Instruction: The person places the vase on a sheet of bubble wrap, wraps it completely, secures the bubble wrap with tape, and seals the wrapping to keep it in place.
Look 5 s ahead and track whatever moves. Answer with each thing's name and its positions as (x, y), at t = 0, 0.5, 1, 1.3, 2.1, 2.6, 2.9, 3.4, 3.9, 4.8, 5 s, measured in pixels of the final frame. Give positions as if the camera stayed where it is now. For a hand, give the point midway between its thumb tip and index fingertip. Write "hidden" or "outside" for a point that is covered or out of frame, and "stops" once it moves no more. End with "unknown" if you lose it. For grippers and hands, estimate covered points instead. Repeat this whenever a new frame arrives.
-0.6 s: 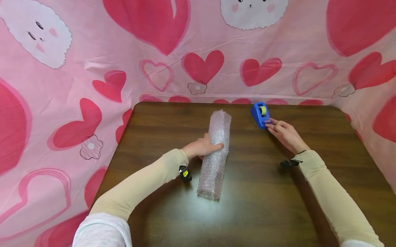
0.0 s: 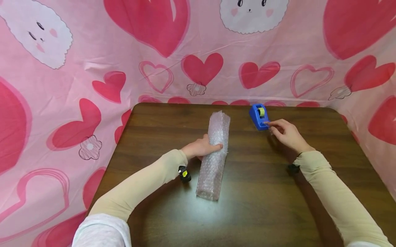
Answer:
piece of clear tape: hidden hidden hidden (266, 125) (265, 128) (263, 128) (262, 130) (248, 129) (237, 131) (238, 134) (235, 138)
right hand: (271, 126) (272, 124) (273, 125) (268, 127) (267, 131) (267, 131) (264, 132) (250, 131) (243, 135) (242, 127) (240, 130)

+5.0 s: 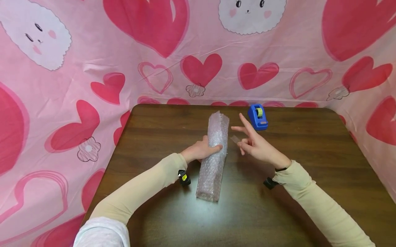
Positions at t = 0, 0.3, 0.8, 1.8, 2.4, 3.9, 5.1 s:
piece of clear tape: (235, 139) (226, 140) (216, 139) hidden hidden hidden hidden
right hand: (239, 130) (228, 128) (214, 128) (213, 131) (226, 137) (228, 148) (237, 155)

